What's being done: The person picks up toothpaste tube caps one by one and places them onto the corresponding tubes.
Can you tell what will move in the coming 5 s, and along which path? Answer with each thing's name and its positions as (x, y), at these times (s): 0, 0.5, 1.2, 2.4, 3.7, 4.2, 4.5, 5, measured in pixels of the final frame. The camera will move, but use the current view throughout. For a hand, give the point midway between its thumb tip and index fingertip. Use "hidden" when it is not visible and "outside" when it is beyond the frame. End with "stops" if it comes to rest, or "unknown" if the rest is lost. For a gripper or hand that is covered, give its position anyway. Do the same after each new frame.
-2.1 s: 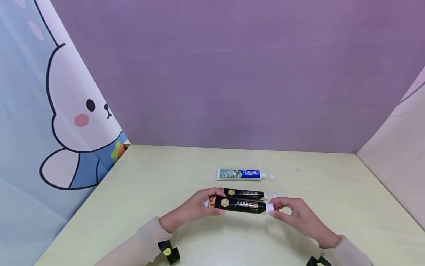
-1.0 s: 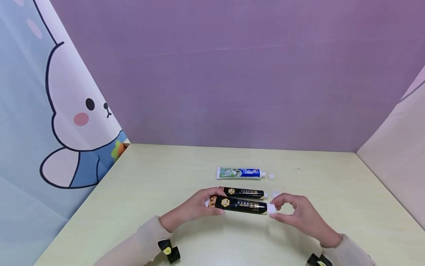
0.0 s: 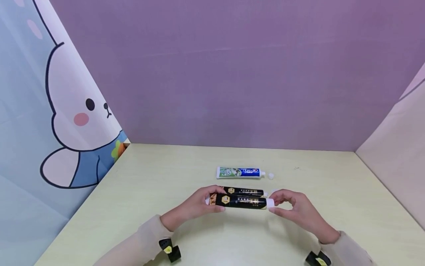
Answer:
black toothpaste tube: (239, 201) (240, 201) (239, 202) (239, 208) (240, 216) (239, 217) (238, 218) (239, 224)
white toothpaste cap: (270, 203) (271, 202) (270, 203) (270, 212) (269, 223) (268, 223) (267, 224) (268, 229)
left hand: (225, 203) (226, 202) (225, 204) (226, 208) (227, 218) (226, 218) (225, 221) (225, 226)
right hand: (269, 205) (270, 205) (274, 204) (277, 194) (281, 190) (278, 193) (276, 195) (275, 196)

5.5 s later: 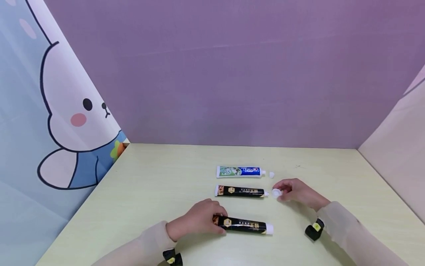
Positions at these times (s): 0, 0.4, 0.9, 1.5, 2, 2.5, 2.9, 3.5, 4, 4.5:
left hand: (226, 227) (225, 227) (224, 228) (224, 228) (222, 225) (222, 208) (223, 196) (222, 188) (223, 190) (224, 193)

